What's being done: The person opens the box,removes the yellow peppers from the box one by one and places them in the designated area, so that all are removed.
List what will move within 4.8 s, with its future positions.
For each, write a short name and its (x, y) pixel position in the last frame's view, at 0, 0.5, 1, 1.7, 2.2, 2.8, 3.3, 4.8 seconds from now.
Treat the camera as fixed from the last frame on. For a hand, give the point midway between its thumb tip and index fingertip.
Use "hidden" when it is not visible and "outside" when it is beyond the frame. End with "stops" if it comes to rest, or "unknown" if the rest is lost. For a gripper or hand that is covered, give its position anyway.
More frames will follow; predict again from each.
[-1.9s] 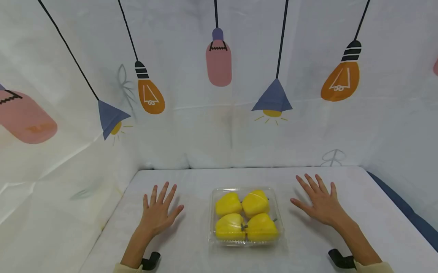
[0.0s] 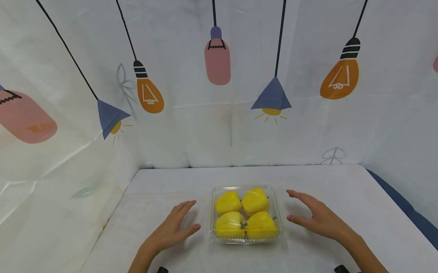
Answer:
left hand: (197, 216) (201, 219) (204, 224) (207, 228) (207, 229) (209, 229) (209, 228) (211, 231)
right hand: (290, 207) (287, 214) (285, 220) stops

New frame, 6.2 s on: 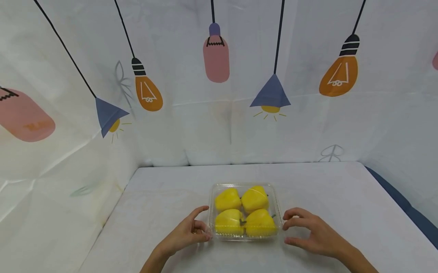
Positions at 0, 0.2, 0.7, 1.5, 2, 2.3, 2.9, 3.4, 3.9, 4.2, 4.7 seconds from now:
clear plastic clamshell box: (245, 212) (245, 212) (245, 212) (245, 212) (246, 212) (246, 212) (244, 205) (245, 202) stops
right hand: (288, 241) (287, 242) (288, 245) (287, 234) (292, 220) (292, 205) (285, 175) (275, 178) (271, 183) stops

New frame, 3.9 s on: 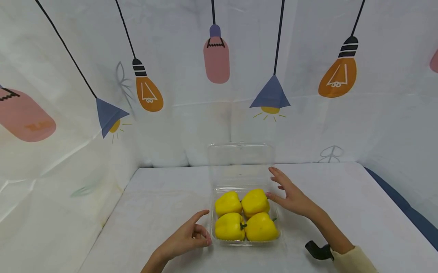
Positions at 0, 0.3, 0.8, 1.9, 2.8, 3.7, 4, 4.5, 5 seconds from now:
right hand: (270, 184) (269, 183) (268, 183) (270, 189) (273, 189) (272, 196) (271, 201) (270, 213) (269, 220)

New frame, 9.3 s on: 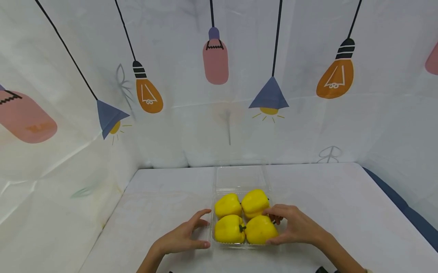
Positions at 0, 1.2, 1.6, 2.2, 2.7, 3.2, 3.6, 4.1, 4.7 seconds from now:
yellow bell pepper: (261, 230) (261, 229) (261, 228) (262, 227) (263, 226) (265, 224) (266, 223) (273, 215) (285, 207)
right hand: (267, 231) (265, 232) (266, 230) (269, 228) (271, 224) (274, 218) (275, 218) (281, 214) (293, 205)

